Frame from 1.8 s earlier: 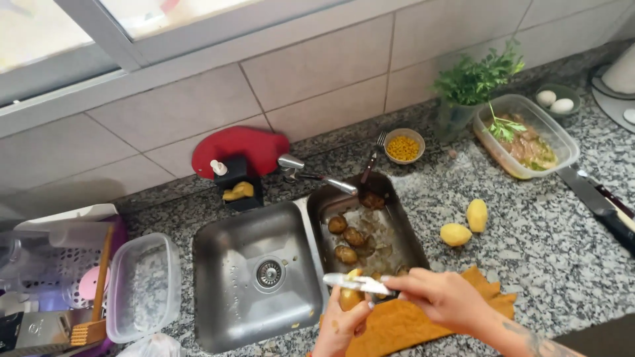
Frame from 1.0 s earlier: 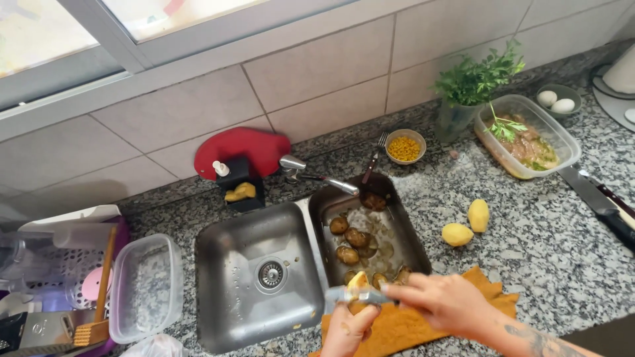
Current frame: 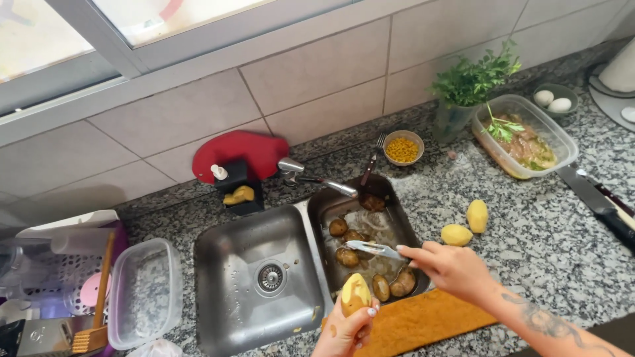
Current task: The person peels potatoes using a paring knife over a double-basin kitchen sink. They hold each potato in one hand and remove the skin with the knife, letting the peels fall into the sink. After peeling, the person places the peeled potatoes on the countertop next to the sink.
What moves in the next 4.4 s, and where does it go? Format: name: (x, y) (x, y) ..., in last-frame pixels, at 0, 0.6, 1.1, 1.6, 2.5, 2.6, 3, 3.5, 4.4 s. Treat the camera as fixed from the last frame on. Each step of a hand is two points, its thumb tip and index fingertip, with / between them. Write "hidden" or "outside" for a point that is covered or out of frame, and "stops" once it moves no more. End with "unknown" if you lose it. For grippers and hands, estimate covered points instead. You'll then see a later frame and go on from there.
partly peeled potato: (355, 296) (357, 295) (360, 301) (361, 301) (372, 304) (384, 310) (380, 286) (363, 290) (353, 288)
black-handled peeler: (395, 255) (387, 266) (389, 299) (408, 275) (414, 252) (409, 271) (401, 269) (393, 299) (384, 286)
left hand: (373, 309)/(364, 280) (375, 311)/(366, 295) (381, 318)/(379, 312) (389, 311)/(365, 289) (383, 321)/(367, 294) (380, 324)/(382, 293) (390, 319)/(369, 266) (383, 306)/(372, 272) (376, 301)/(365, 269)
right hand: (414, 265)/(401, 248) (410, 275)/(392, 261) (419, 299)/(395, 287) (433, 288)/(416, 269) (428, 260)/(413, 242) (414, 264)/(393, 265) (383, 290)/(380, 271) (418, 313)/(397, 287) (409, 298)/(390, 276)

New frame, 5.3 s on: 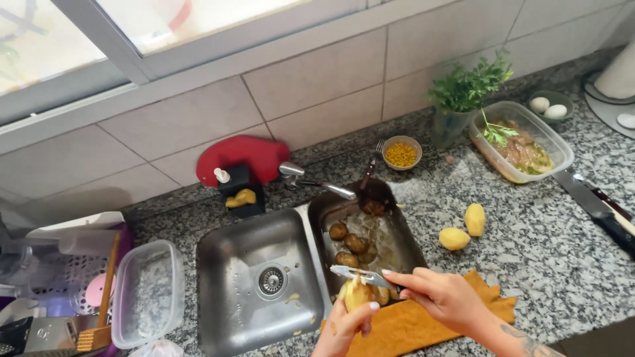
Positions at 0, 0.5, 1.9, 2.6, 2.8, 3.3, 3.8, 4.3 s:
partly peeled potato: (358, 297) (355, 290) (358, 292) (357, 297) (356, 298) (360, 294) (364, 300) (371, 305)
black-handled peeler: (383, 282) (379, 295) (408, 253) (398, 247) (390, 262) (387, 292) (386, 291) (396, 308)
left hand: (376, 304)/(370, 278) (386, 307)/(373, 285) (366, 296)/(363, 272) (377, 305)/(367, 282) (376, 311)/(368, 285) (382, 305)/(381, 296) (385, 309)/(367, 281) (391, 317)/(375, 286)
right hand: (404, 293)/(388, 271) (401, 307)/(381, 284) (418, 262)/(408, 245) (421, 264)/(406, 245) (413, 274)/(391, 263) (411, 301)/(389, 282) (407, 303)/(390, 280) (419, 324)/(403, 298)

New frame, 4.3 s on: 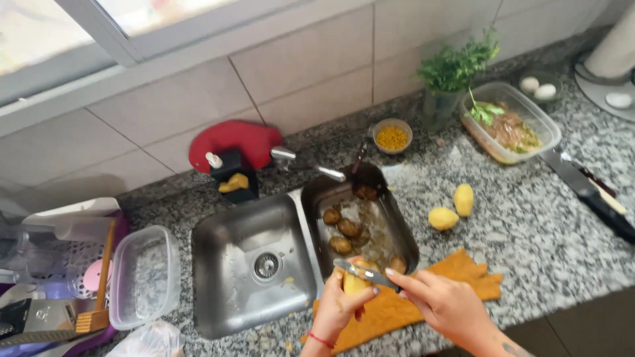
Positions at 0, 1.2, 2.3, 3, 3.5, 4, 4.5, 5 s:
partly peeled potato: (358, 279) (349, 269) (342, 263) (341, 265) (341, 267) (341, 261) (343, 267) (341, 261)
black-handled peeler: (383, 281) (381, 240) (366, 270) (383, 232) (366, 252) (362, 269) (374, 246) (367, 250)
left hand: (377, 288)/(363, 262) (367, 276)/(352, 260) (358, 273)/(349, 261) (356, 275)/(345, 260) (353, 276)/(347, 259) (358, 272)/(349, 251) (353, 279)/(346, 270) (355, 265)/(346, 243)
right hand: (405, 296)/(389, 271) (396, 249)/(383, 239) (386, 279)/(369, 262) (397, 244)/(385, 227) (383, 259)/(368, 245) (384, 281)/(366, 260) (390, 253)/(376, 240) (384, 256)/(369, 243)

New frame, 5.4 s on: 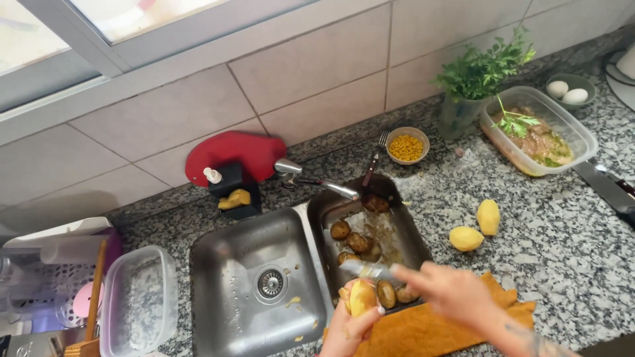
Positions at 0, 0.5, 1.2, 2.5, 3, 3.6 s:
black-handled peeler: (391, 273) (381, 301) (397, 262) (388, 280) (388, 295) (384, 297)
left hand: (382, 309)/(372, 288) (381, 307)/(372, 286) (386, 312)/(369, 275) (381, 302)/(374, 292) (382, 311)/(369, 291) (381, 320)/(375, 311)
right hand: (416, 288)/(394, 269) (407, 311)/(386, 290) (417, 271)/(399, 257) (411, 293)/(395, 271) (415, 305)/(395, 285) (411, 307)/(392, 288)

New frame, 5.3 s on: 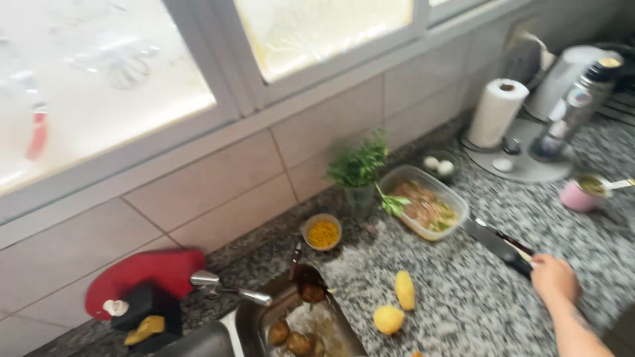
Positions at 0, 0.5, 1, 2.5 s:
cream-handled paring knife: (516, 249) hidden hidden outside

